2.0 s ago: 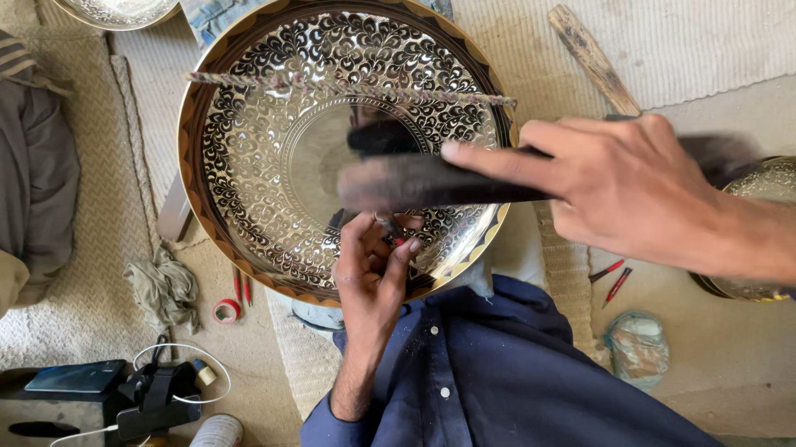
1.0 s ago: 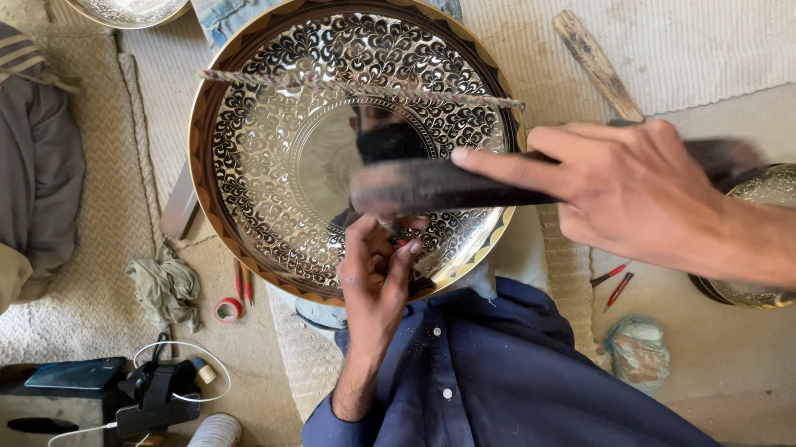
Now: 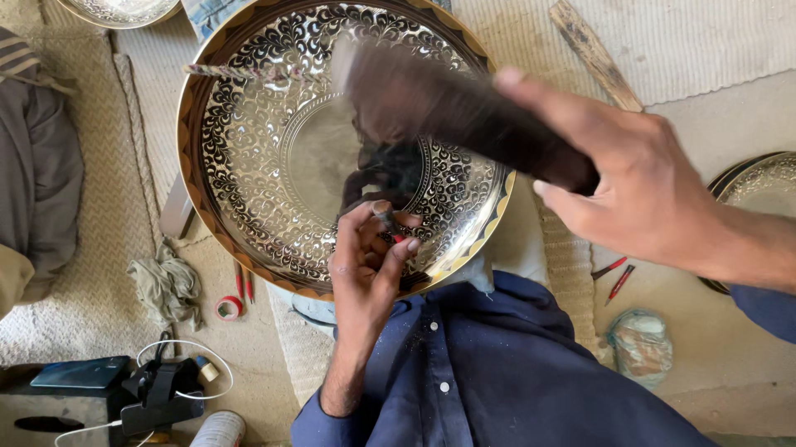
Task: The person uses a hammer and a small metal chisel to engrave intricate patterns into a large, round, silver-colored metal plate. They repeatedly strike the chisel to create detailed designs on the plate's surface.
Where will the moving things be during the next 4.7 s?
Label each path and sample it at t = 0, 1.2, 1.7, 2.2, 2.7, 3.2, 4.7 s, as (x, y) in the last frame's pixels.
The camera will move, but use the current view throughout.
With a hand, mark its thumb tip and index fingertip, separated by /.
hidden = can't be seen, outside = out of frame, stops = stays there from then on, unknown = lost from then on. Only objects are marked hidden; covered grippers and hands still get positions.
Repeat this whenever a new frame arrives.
dark flat wooden mallet bar: (498, 124) (541, 172) (491, 149) (479, 125) (478, 163) (587, 221) (594, 258)
small metal chisel with red band: (389, 223) (392, 227) (390, 224) (389, 226) (355, 228) (455, 233) (469, 254)
left hand: (408, 240)/(383, 206) (407, 241)/(385, 206) (404, 243)/(387, 207) (404, 240)/(383, 207) (381, 237)/(342, 210) (454, 256)/(473, 211) (463, 272)/(496, 247)
right hand: (547, 174)/(494, 82) (557, 179)/(464, 132) (539, 174)/(461, 128) (545, 172)/(466, 108) (521, 180)/(495, 111) (538, 277)/(575, 237) (598, 285)/(633, 252)

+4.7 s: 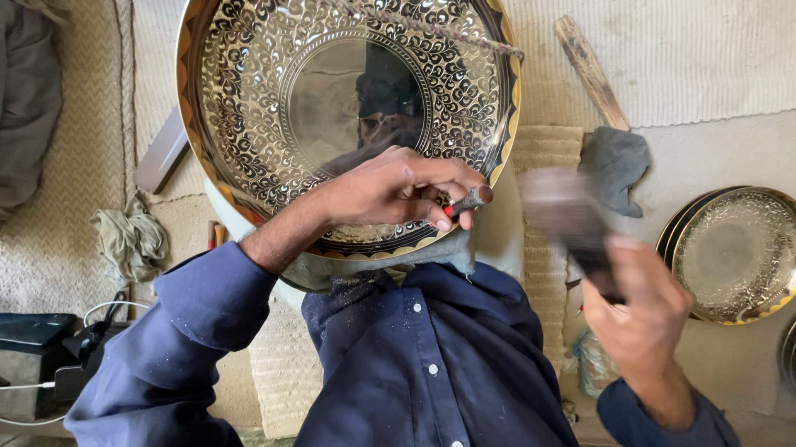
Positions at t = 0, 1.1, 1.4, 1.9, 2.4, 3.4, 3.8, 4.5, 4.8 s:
dark flat wooden mallet bar: (582, 238) (578, 208) (638, 184) (560, 213) (557, 219) (603, 191) (677, 207) (540, 202) (581, 193)
left hand: (454, 224)/(491, 196) (454, 220)/(490, 189) (455, 224)/(487, 191) (451, 219)/(487, 188) (439, 221)/(479, 190) (442, 220)/(475, 177) (442, 219)/(476, 180) (444, 218)/(477, 173) (446, 219)/(481, 175)
right hand: (584, 268)/(620, 229) (605, 252)/(615, 184) (596, 255)/(627, 180) (594, 255)/(600, 193) (516, 257)/(568, 225) (547, 249)/(604, 185) (566, 238)/(651, 205) (571, 241)/(614, 173) (574, 242)/(611, 173)

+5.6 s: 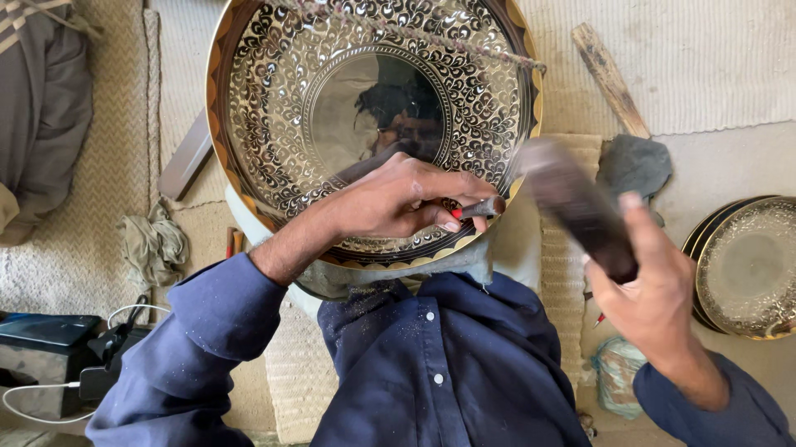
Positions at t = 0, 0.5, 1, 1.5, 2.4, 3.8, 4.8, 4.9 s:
dark flat wooden mallet bar: (582, 214) (630, 249) (611, 182) (574, 104) (580, 182) (464, 170) (473, 160) (520, 170)
small metal chisel with red band: (474, 210) (373, 155) (341, 213) (348, 209) (365, 208) (381, 205) (384, 207) (385, 213)
left hand: (458, 227)/(498, 189) (393, 179)/(374, 132) (375, 214)/(333, 193) (372, 204)/(339, 190) (386, 216)/(354, 188) (391, 219)/(373, 185) (391, 218)/(378, 186) (392, 218)/(374, 193)
right hand: (588, 253)/(616, 193) (539, 253)/(584, 232) (528, 234)/(565, 201) (514, 177)/(556, 151) (547, 230)/(588, 198) (543, 179)/(479, 136) (541, 175)/(484, 115) (538, 178)/(488, 110)

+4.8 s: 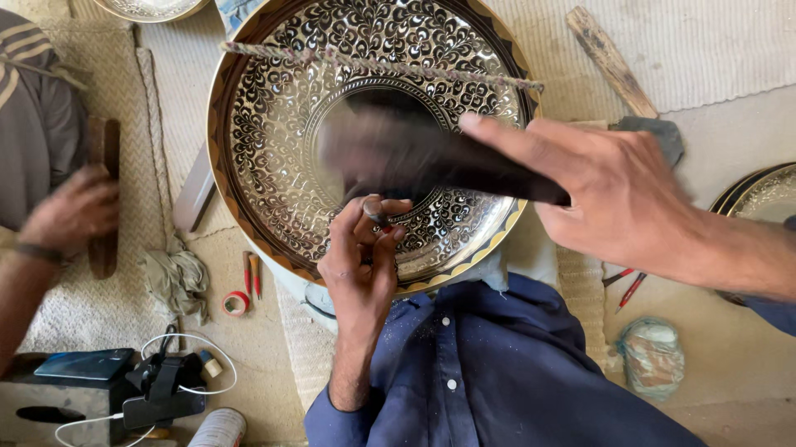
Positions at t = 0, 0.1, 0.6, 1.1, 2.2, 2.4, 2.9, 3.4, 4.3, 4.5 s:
dark flat wooden mallet bar: (466, 161) (516, 168) (472, 162) (509, 168) hidden hidden (555, 216) stops
small metal chisel with red band: (379, 219) (382, 223) (380, 217) (374, 221) (306, 366) (421, 361) (605, 217) (606, 230) stops
small metal chisel with red band: (619, 276) (619, 276) (619, 276) (619, 276) (619, 276) (619, 276) (619, 276) (606, 245) (627, 209) (635, 221)
left hand: (388, 231)/(371, 202) (390, 229)/(368, 207) (387, 232)/(377, 207) (390, 229)/(372, 202) (321, 365)/(314, 322) (424, 362)/(426, 331) (475, 326)/(475, 303) (454, 287)/(455, 269) (484, 283)/(496, 269) (485, 284)/(496, 267)
right hand: (538, 177)/(472, 126) (535, 180)/(476, 120) (549, 171)/(468, 140) (546, 173)/(458, 136) (587, 233)/(606, 198) (550, 279)/(551, 260) (616, 204)/(612, 200) (588, 243)/(604, 246) (619, 240)/(637, 232) (631, 252)/(651, 243)

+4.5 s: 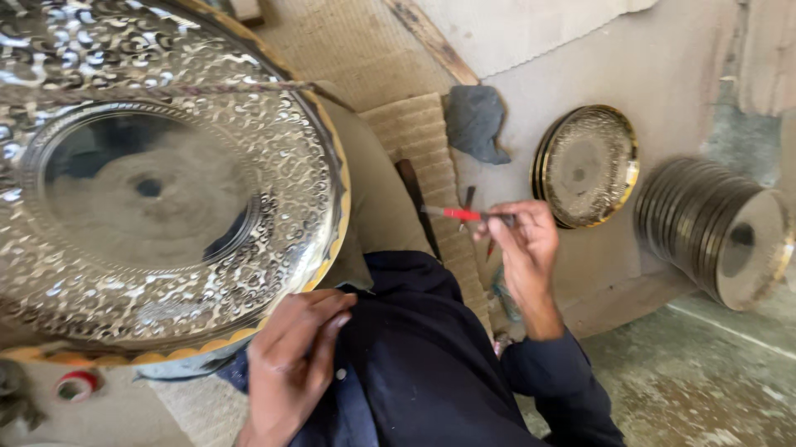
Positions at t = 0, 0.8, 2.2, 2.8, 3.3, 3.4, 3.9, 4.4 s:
dark flat wooden mallet bar: (417, 205) (427, 202) (432, 74) (371, 146) (359, 142) (368, 160) (343, 124) (379, 161)
small metal chisel with red band: (470, 215) (220, 268) (246, 237) (243, 238) (242, 243) stops
left hand: (343, 316)/(347, 297) (285, 263)/(242, 230) (312, 247)/(282, 201) (316, 246)/(282, 203) (314, 250)/(281, 209) (317, 250)/(282, 210) (313, 251)/(282, 209) (311, 253)/(285, 207)
right hand: (492, 220)/(508, 207) (444, 228)/(437, 199) (455, 168)/(453, 9) (487, 170)/(391, 114) (479, 166)/(377, 104) (482, 169)/(381, 114) (455, 174)/(357, 73) (495, 177)/(395, 135)

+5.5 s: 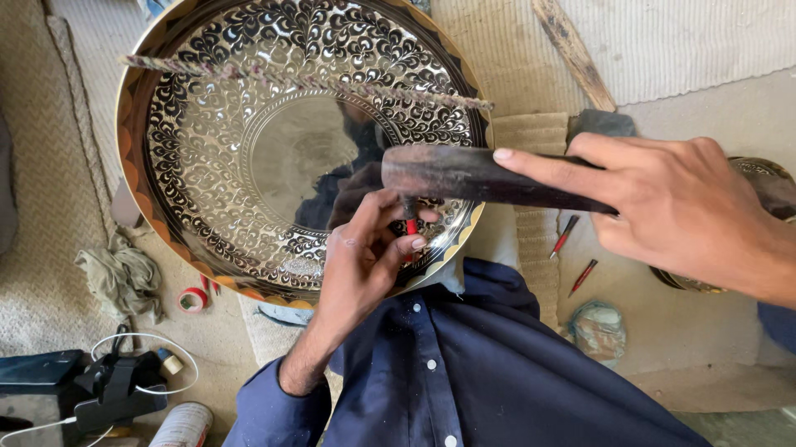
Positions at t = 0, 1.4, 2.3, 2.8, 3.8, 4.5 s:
dark flat wooden mallet bar: (516, 180) (522, 159) (512, 159) (511, 160) (496, 197) (505, 190)
small metal chisel with red band: (410, 217) (411, 223) (409, 227) (413, 226) (408, 231) (408, 235)
left hand: (419, 235)/(408, 187) (419, 249)/(410, 199) (414, 255)/(405, 210) (413, 258)/(407, 212) (409, 254)/(412, 209) (405, 261)/(413, 214)
right hand: (621, 211)/(527, 157) (579, 220)/(535, 112) (555, 233)/(536, 123) (562, 237)/(545, 130) (557, 258)/(524, 160) (550, 262)/(538, 160)

